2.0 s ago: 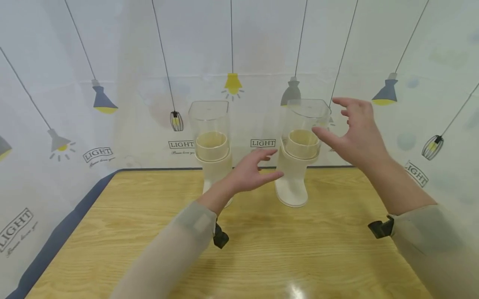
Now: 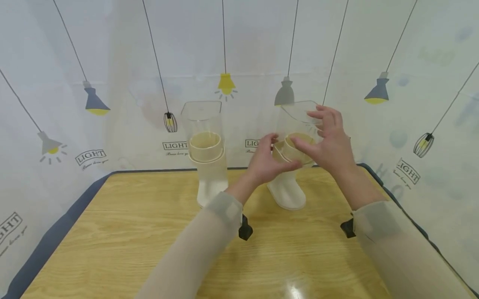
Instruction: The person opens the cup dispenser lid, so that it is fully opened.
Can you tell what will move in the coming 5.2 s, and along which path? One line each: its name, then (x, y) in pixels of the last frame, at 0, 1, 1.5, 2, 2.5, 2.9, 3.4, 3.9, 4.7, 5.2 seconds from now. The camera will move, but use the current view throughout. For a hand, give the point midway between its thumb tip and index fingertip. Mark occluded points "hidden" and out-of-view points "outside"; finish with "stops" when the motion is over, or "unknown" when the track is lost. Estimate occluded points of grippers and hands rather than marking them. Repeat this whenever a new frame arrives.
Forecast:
right hand: (300, 128) (302, 132) (297, 128) (296, 126) (297, 123) (293, 123) (295, 119) stops

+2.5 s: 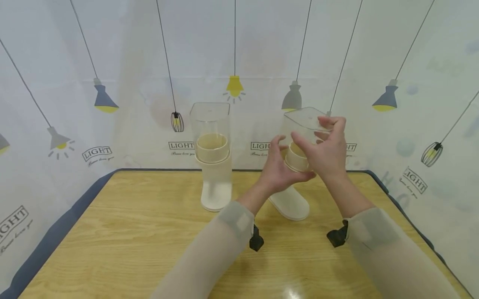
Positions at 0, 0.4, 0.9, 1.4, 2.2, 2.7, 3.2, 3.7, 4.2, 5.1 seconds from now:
clear plastic dispenser lid: (305, 136) (302, 135) (303, 135) (303, 135) (303, 135) (305, 135) (306, 132) (313, 121) (343, 117) (374, 146)
right hand: (305, 128) (301, 127) (304, 124) (303, 124) (303, 123) (304, 123) (303, 121) (318, 114) (346, 106) (379, 131)

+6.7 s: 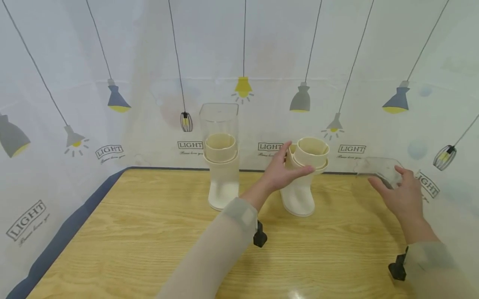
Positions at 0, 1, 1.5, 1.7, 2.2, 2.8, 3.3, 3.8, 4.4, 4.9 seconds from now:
left hand: (298, 153) (299, 152) (298, 153) (294, 156) (283, 172) (244, 186) (215, 183) (206, 164) (212, 147) (219, 141)
right hand: (379, 171) (374, 165) (379, 163) (387, 160) (361, 170) (316, 181) (282, 176) (255, 154) (230, 127) (224, 130)

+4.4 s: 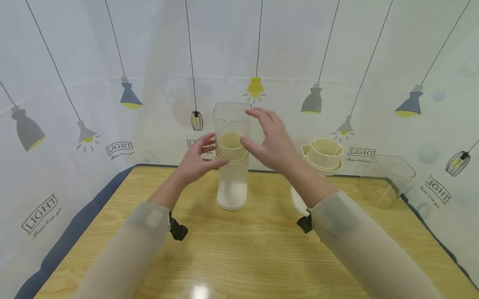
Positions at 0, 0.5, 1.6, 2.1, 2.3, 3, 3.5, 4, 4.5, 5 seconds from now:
cream cup dispenser stand: (233, 171) (233, 172) (235, 178) (237, 179) stops
left hand: (223, 146) (230, 140) (235, 154) (236, 156) (237, 157) stops

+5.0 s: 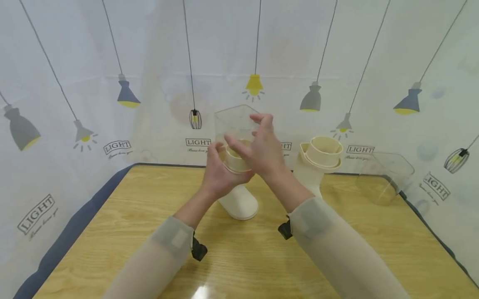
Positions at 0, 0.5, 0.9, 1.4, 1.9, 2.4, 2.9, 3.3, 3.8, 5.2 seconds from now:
clear plastic dispenser lid: (237, 135) (238, 135) (240, 134) (240, 134) (240, 134) (244, 130) (263, 117) (293, 115) (329, 125) (403, 189)
right hand: (242, 127) (243, 126) (240, 124) (241, 124) (241, 124) (245, 120) (267, 108) (294, 107) (331, 115) (399, 176)

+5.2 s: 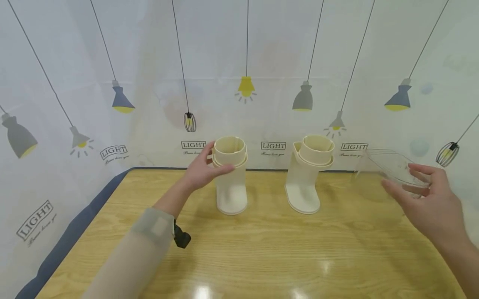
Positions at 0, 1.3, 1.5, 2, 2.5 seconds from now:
clear plastic dispenser lid: (394, 184) (400, 199) stops
right hand: (389, 172) (401, 187) (401, 187) (403, 186) (410, 186)

